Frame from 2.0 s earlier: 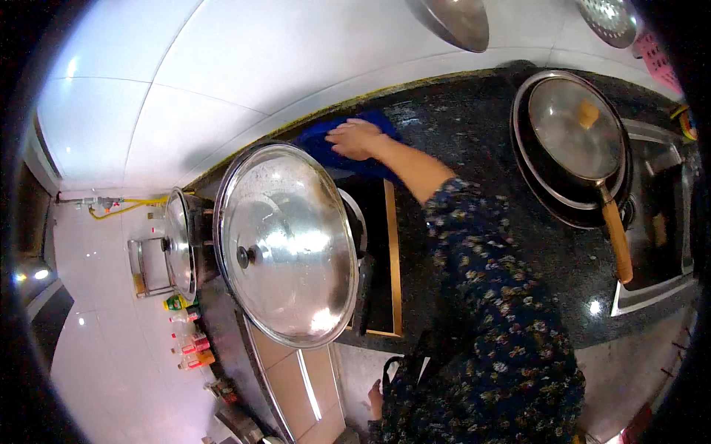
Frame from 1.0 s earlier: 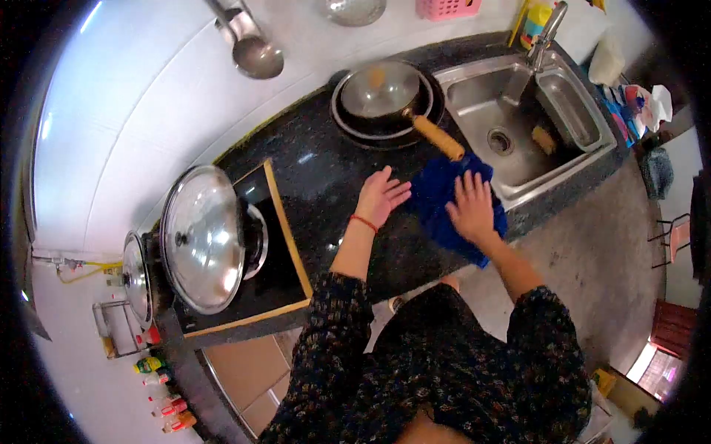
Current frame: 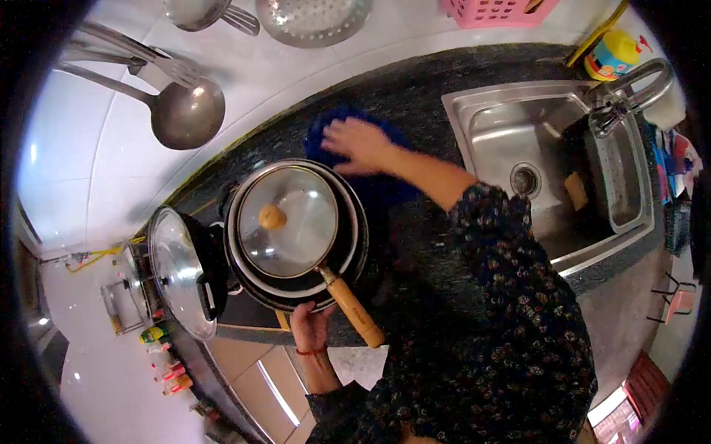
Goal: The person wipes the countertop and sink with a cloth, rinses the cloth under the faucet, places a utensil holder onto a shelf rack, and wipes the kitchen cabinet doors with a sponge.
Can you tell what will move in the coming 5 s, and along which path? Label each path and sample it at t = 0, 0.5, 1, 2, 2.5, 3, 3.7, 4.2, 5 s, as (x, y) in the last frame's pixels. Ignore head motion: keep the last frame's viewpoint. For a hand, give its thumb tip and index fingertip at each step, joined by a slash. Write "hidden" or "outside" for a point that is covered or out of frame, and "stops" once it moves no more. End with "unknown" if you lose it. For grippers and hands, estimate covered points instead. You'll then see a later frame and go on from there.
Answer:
blue cloth: (358, 153) (432, 168) (501, 282) (554, 267) (545, 273) (531, 281) stops
stack of pans with glass lid and wooden handle: (293, 231) (325, 197) (325, 179) stops
perforated metal drain basket: (622, 175) (622, 175) (622, 175) (622, 175) (536, 188) (524, 185) (586, 193) (623, 187) (622, 173)
left hand: (309, 303)/(312, 291) (329, 264)/(334, 252) (329, 238)/(336, 237) (398, 328)/(393, 309) (526, 232)/(512, 214) (509, 218)/(485, 211) (559, 221)/(545, 194) (610, 206)/(602, 185) (556, 242)/(542, 214)
right hand: (344, 168)/(331, 141) (439, 202)/(453, 171) (524, 295)/(554, 291) (525, 290)/(532, 268) (520, 294)/(522, 278) (573, 187)/(592, 169) (612, 193)/(602, 182) (651, 200)/(652, 189) (588, 216)/(589, 201)

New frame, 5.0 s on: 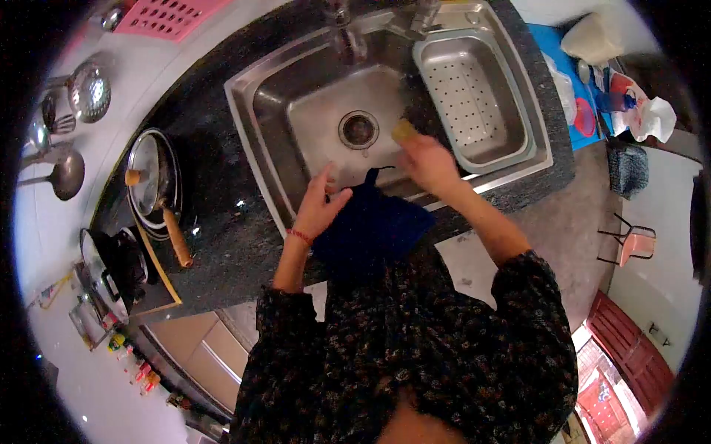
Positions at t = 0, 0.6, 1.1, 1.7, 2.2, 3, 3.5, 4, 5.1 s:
blue cloth: (369, 231) (337, 221) (252, 136) (363, 39) (395, 49) (336, 94) (343, 64) (300, 125) (328, 82)
left hand: (352, 194)/(335, 165) (265, 222)/(248, 207) (259, 219)/(243, 207) (264, 219)/(248, 208) stops
right hand: (408, 157)/(409, 139) (326, 254)/(313, 232) (250, 143)/(251, 126) (349, 47)/(363, 32) (422, 35)/(423, 24) (393, 59)/(379, 57) (332, 51)/(345, 51) (311, 175)/(307, 164) (374, 112)/(376, 84)

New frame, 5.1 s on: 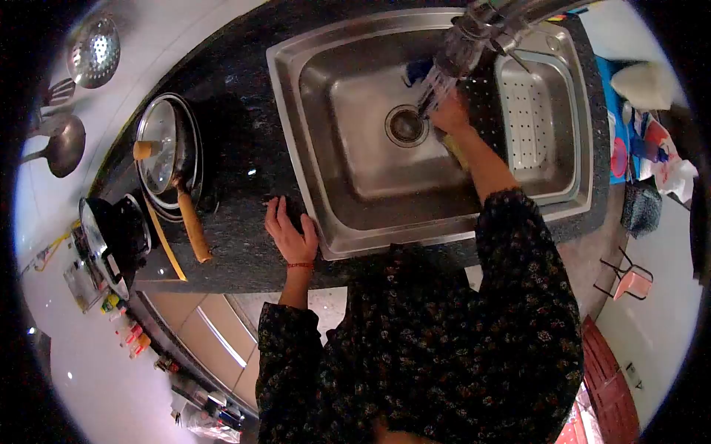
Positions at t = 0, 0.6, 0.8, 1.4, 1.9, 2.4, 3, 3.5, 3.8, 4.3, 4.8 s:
blue cloth: (420, 73) (420, 73) (420, 73) (420, 73) (420, 73) (361, 89) (306, 205) (356, 261) (427, 185) (422, 122) (441, 120)
yellow sponge with steel scourer: (453, 147) (427, 107) (440, 99) (437, 127) (542, 155) stops
right hand: (430, 112)/(437, 83) (423, 94)/(419, 75) (437, 80)/(424, 71) (434, 139)/(442, 114) (461, 107)/(465, 88) (353, 101)/(362, 84) (326, 192)/(314, 178) (390, 232)/(386, 228) (439, 142)/(432, 130) (414, 120)/(417, 98) (429, 84)/(437, 87)

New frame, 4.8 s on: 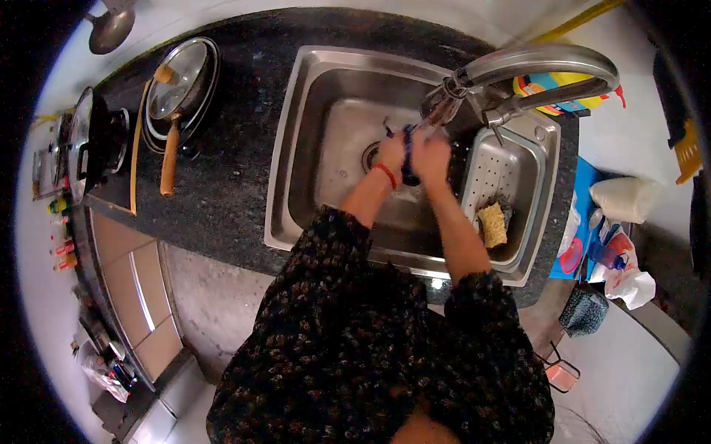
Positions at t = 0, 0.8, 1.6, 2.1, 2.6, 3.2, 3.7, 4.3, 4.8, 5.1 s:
blue cloth: (409, 155) (393, 150) (417, 161) (416, 144) (415, 152) (418, 138) (414, 142) (407, 137) (416, 158) (399, 167)
left hand: (403, 126)/(412, 136) (403, 108)/(416, 114) (440, 104)/(435, 99) (429, 113)/(427, 112) (424, 111)/(427, 110) (423, 106)/(424, 102) (422, 114)/(422, 105) (422, 87)/(423, 107) (425, 106)/(431, 120) (409, 105)/(403, 128)
right hand: (414, 129)/(421, 135) (435, 129)/(424, 129) (402, 150)/(409, 144) (411, 149)/(427, 126) (440, 120)/(412, 125) (407, 152)/(411, 145) (424, 131)/(423, 120) (406, 152)/(408, 147) (458, 136)/(463, 133) (461, 125)/(449, 131)

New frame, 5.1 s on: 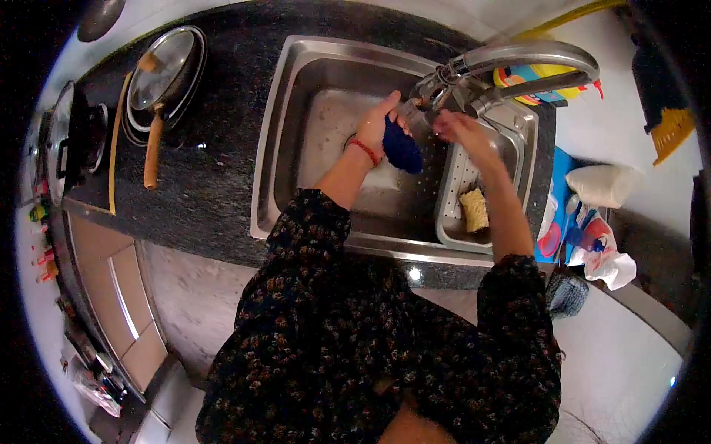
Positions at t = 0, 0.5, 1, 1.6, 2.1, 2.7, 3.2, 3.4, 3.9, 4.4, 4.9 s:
blue cloth: (401, 147) (352, 176) (325, 188) (324, 191) (381, 247) (349, 233) (291, 260) (405, 269) (464, 272) (533, 194) (539, 120)
left hand: (398, 93)/(391, 115) (374, 134)/(361, 155) (320, 143)/(322, 163) (319, 169)/(321, 168) (318, 230)/(326, 212) (203, 259)/(206, 250) (202, 256)/(204, 245) (215, 245)/(219, 233) (241, 241)/(244, 229) (272, 223)/(272, 215) (285, 228)/(282, 220)
right hand: (446, 113)/(433, 119) (336, 192)/(339, 188) (313, 210)/(324, 182) (316, 212)/(331, 190) (462, 253)/(462, 239) (355, 240)/(368, 233) (300, 277)/(297, 269) (409, 283)/(424, 273) (465, 276)/(485, 282) (522, 193)/(546, 187) (532, 122)/(541, 116)

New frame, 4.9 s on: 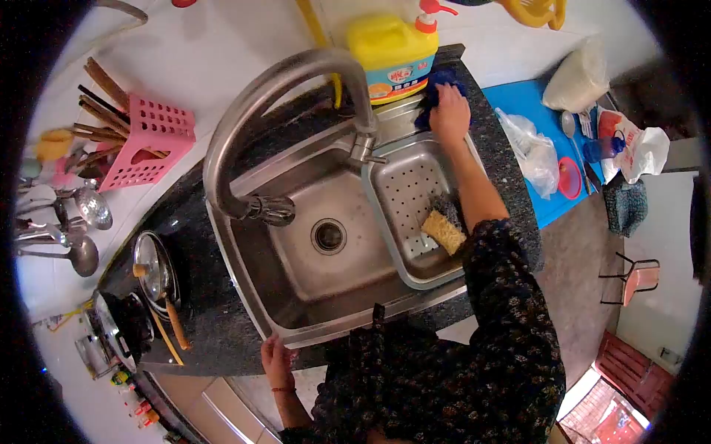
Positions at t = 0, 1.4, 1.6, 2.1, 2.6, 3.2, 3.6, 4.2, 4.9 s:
blue cloth: (440, 94) (489, 283) (482, 285) (316, 236) (287, 158) (215, 255) (269, 343) (349, 319) (272, 294)
left hand: (277, 342)/(276, 336) (407, 261)/(400, 236) (409, 261)/(400, 235) (263, 313)/(253, 295) (239, 355)/(230, 339) (226, 374)/(218, 359) (224, 374)/(213, 357) (241, 359)/(234, 341) (272, 283)/(272, 276)
right hand: (435, 104)/(438, 88) (502, 282)/(496, 265) (494, 291)/(493, 271) (332, 231)/(337, 210) (273, 172)/(284, 155) (219, 262)/(210, 250) (272, 359)/(261, 354) (349, 317)/(353, 298) (362, 183)/(365, 163)

